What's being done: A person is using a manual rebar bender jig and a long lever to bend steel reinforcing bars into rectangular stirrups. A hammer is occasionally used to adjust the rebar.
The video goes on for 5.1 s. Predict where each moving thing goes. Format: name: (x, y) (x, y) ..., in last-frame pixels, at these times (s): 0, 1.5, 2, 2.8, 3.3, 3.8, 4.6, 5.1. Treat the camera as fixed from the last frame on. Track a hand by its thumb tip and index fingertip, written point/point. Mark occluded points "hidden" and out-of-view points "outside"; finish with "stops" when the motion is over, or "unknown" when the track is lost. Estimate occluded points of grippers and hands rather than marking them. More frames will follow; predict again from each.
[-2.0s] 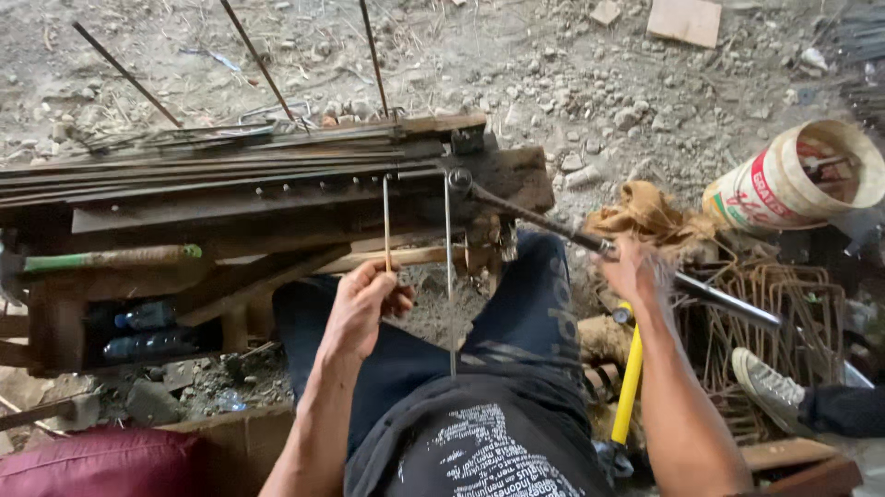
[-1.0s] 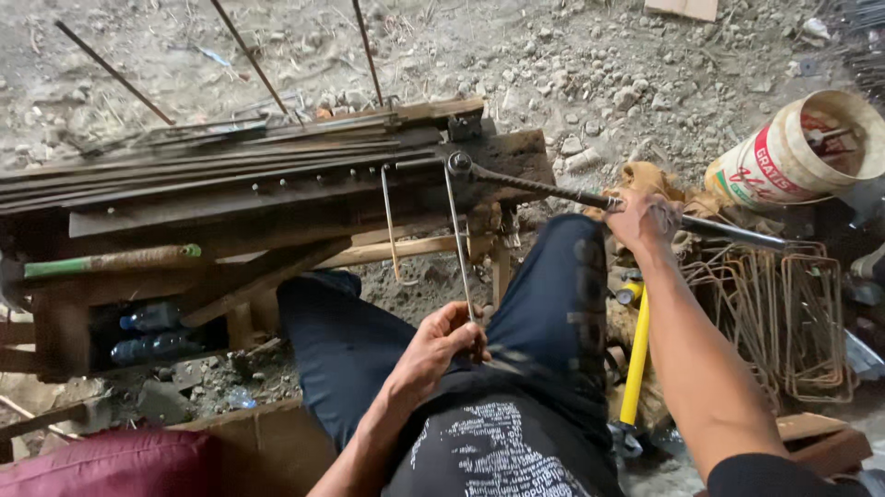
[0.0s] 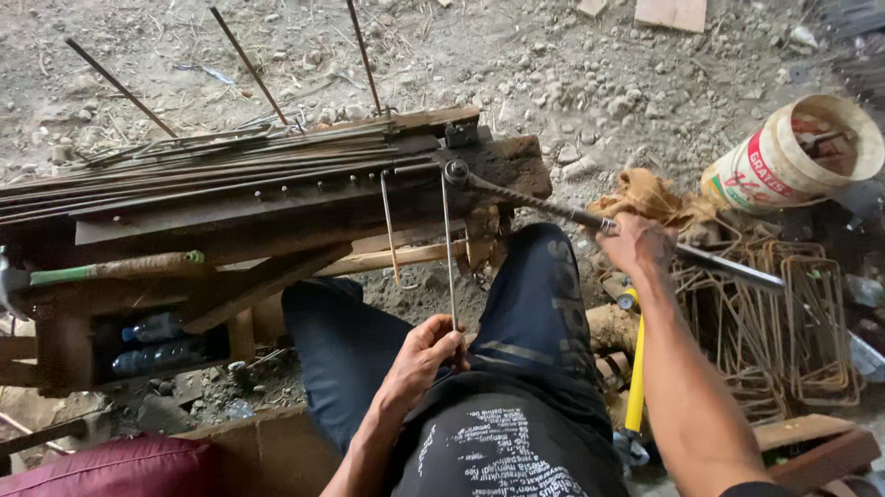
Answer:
long steel bending lever: (615, 229) (398, 51) stops
bent rebar stirrup: (423, 221) (451, 195) (437, 188) (427, 228) (378, 199) (386, 199) stops
left hand: (460, 336)/(464, 330) (430, 234)/(442, 239) (433, 317)/(407, 194) (390, 285)/(374, 216) (322, 228)/(311, 199) (329, 232)/(318, 198) stops
right hand: (602, 231)/(616, 240) (473, 160)/(474, 161) (469, 92)/(461, 142) (521, 174)/(504, 193) (487, 140)/(470, 151) (483, 148)/(479, 169) (462, 161)/(467, 167) (448, 199)/(443, 216)

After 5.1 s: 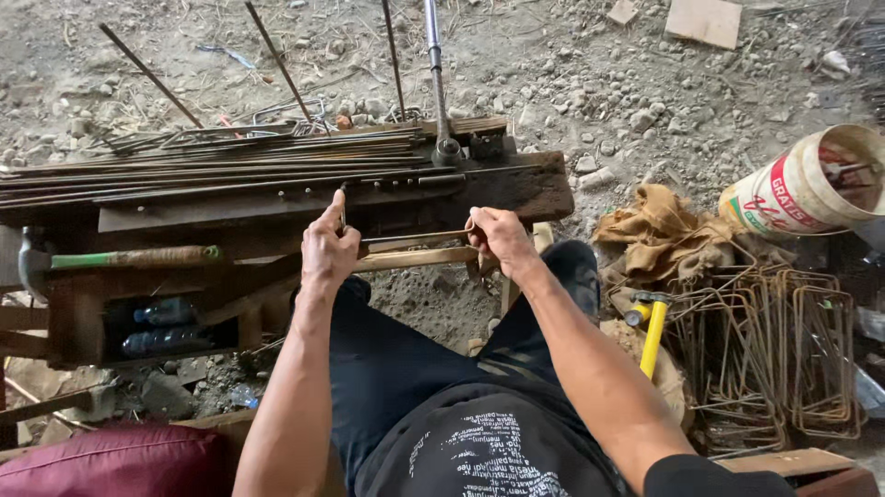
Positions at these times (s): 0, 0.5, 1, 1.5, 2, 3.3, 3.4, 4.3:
long steel bending lever: (436, 58) (436, 58) (438, 57) (571, 100) (575, 113) (638, 231) (639, 233) (638, 252)
left hand: (346, 234)/(340, 196) (349, 231)/(342, 193) (345, 236)/(335, 199) (346, 239)/(336, 202) (450, 238)/(448, 215) (466, 235)/(463, 237) stops
right hand: (472, 211)/(466, 228) (479, 144)/(485, 162) (460, 72)/(446, 61) (569, 103)/(573, 106) (584, 117)/(571, 106) (614, 241)/(635, 244) (613, 239)/(632, 243) (615, 260)/(630, 265)

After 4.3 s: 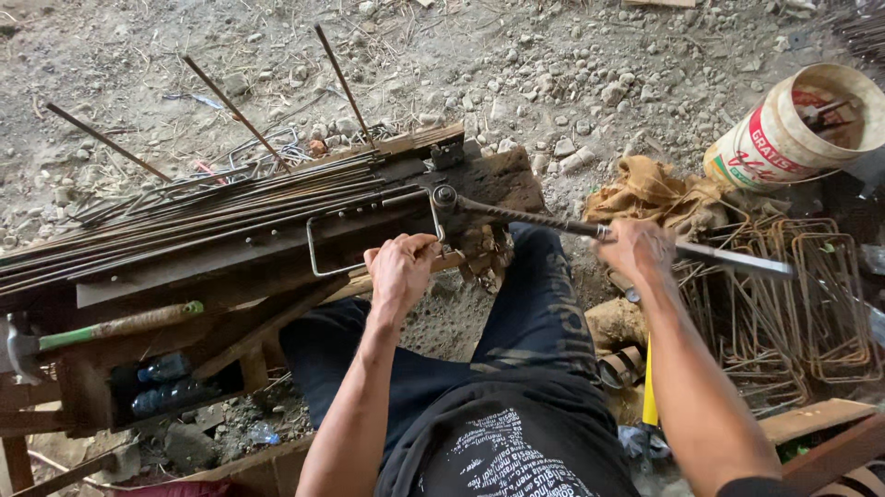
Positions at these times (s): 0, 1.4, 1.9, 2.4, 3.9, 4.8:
long steel bending lever: (614, 235) (609, 200) (606, 198) (606, 195) (613, 190) (387, 73)
bent rebar stirrup: (373, 232) (379, 233) (377, 234) (330, 179) (408, 246) (355, 232)
left hand: (439, 249)/(439, 243) (344, 280)/(343, 220) (333, 270)/(342, 219) (265, 180)/(280, 179) (465, 305)/(434, 256) (322, 335)/(335, 291)
right hand: (593, 246)/(610, 248) (595, 206)/(602, 209) (604, 198)/(604, 205) (603, 201)/(608, 205) (601, 203)/(605, 192) (390, 186)/(380, 194)

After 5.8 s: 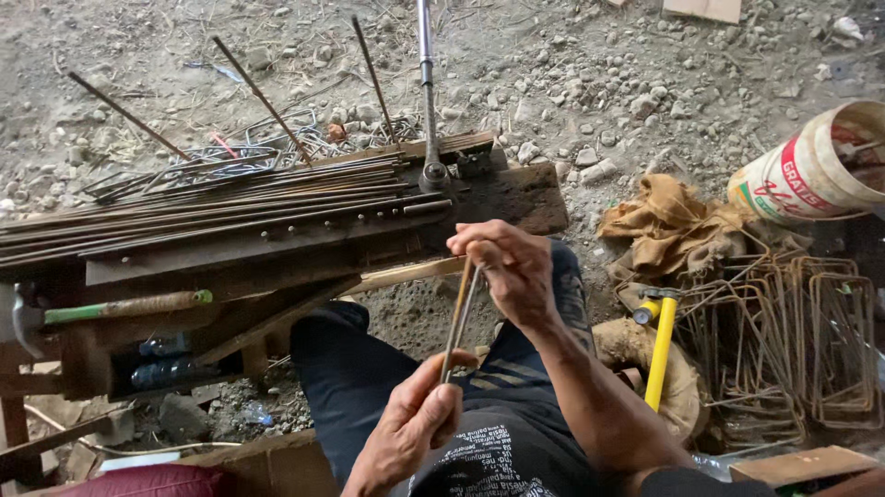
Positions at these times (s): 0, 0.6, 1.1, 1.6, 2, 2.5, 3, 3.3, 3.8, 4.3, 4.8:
long steel bending lever: (427, 72) (427, 72) (427, 72) (427, 72) (429, 75) (565, 105) (577, 117) (618, 171) (636, 265) (636, 269) (635, 261)
bent rebar stirrup: (460, 311) (423, 261) (431, 267) (430, 265) stops
left hand: (451, 389)/(477, 362) (462, 339)/(460, 305) (478, 319)/(461, 277) (480, 324)/(463, 278) (474, 326)/(463, 279) (476, 325)/(462, 279) (477, 326)/(462, 275) (479, 326)/(465, 276) (481, 322)/(466, 274) (478, 316)/(462, 271) (483, 311)/(466, 266)
right hand: (473, 244)/(457, 250) (461, 238)/(458, 221) (464, 240)/(463, 224) (449, 134)/(420, 117) (434, 127)/(440, 127) (580, 113)/(577, 111) (582, 134)/(574, 117) (615, 183)/(626, 183) (615, 280)/(639, 285) (613, 283)/(637, 293) (609, 267)/(638, 276)

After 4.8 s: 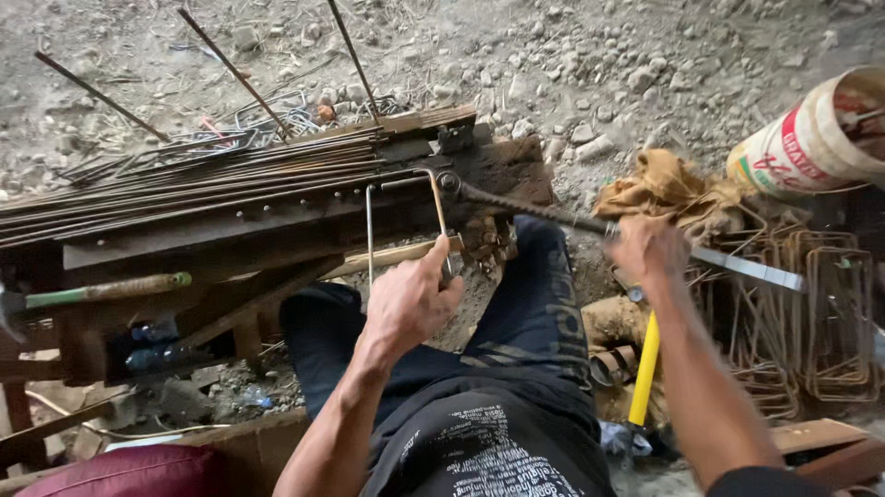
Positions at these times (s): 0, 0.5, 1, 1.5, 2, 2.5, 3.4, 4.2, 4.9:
long steel bending lever: (622, 233) (604, 281) (621, 245) (622, 240) (406, 41) stops
bent rebar stirrup: (407, 235) (404, 235) (407, 237) (397, 215) (312, 206) (259, 315) (34, 168) (89, 159) (184, 148)
left hand: (461, 285)/(445, 241) (461, 284)/(446, 241) (454, 271)/(456, 242) (440, 251)/(432, 255) (227, 216)/(245, 224) (184, 340)/(193, 322) (303, 352)/(307, 338) (122, 254)/(117, 239) (164, 142)/(157, 148)
right hand: (597, 240)/(627, 249) (584, 292)/(610, 300) (603, 249)/(628, 264) (612, 238)/(630, 251) (537, 218)/(545, 171) (356, 275)/(350, 260) (109, 144)/(128, 159) (514, 139)/(516, 145) (602, 241)/(598, 238)

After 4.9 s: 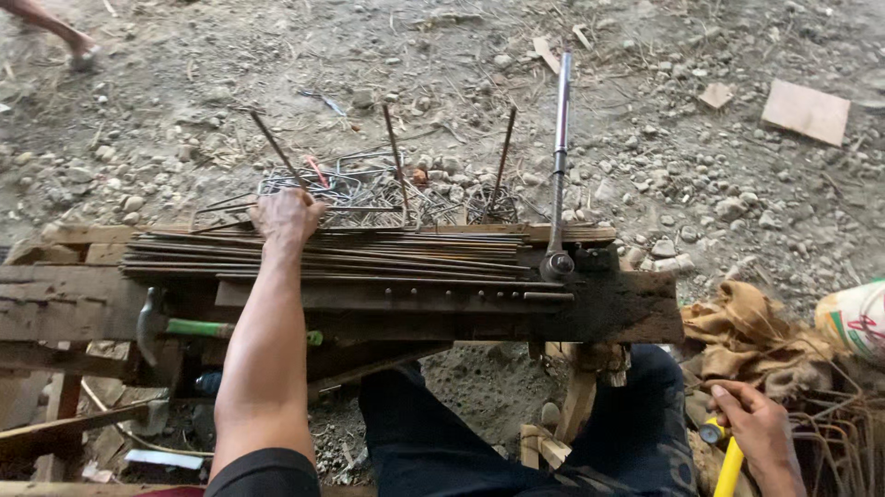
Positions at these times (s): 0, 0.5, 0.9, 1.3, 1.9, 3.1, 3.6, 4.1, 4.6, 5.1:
straight rebar rod: hidden hidden hidden hidden (338, 260) (569, 372) (578, 359) (583, 344) (638, 299) (623, 327)
green-handled claw hammer: (221, 330) (221, 330) (221, 330) (221, 330) (221, 330) (221, 330) (238, 332) (316, 391) outside (736, 365)
left hand: (323, 203)/(312, 206) (281, 212)/(289, 216) (253, 221)/(262, 215) (333, 259)/(331, 251) (338, 261)/(340, 255) (523, 464)/(537, 463) outside (515, 453)/(508, 480) (550, 406)/(562, 410) (539, 436)/(545, 427)
right hand: (717, 391)/(710, 385) (704, 388)/(697, 383) (700, 389)/(692, 386) (659, 353)/(649, 348) (608, 351)/(601, 347) (512, 347)/(507, 334) (286, 334)/(282, 330) (430, 446)/(412, 427) outside (724, 420)/(718, 428)

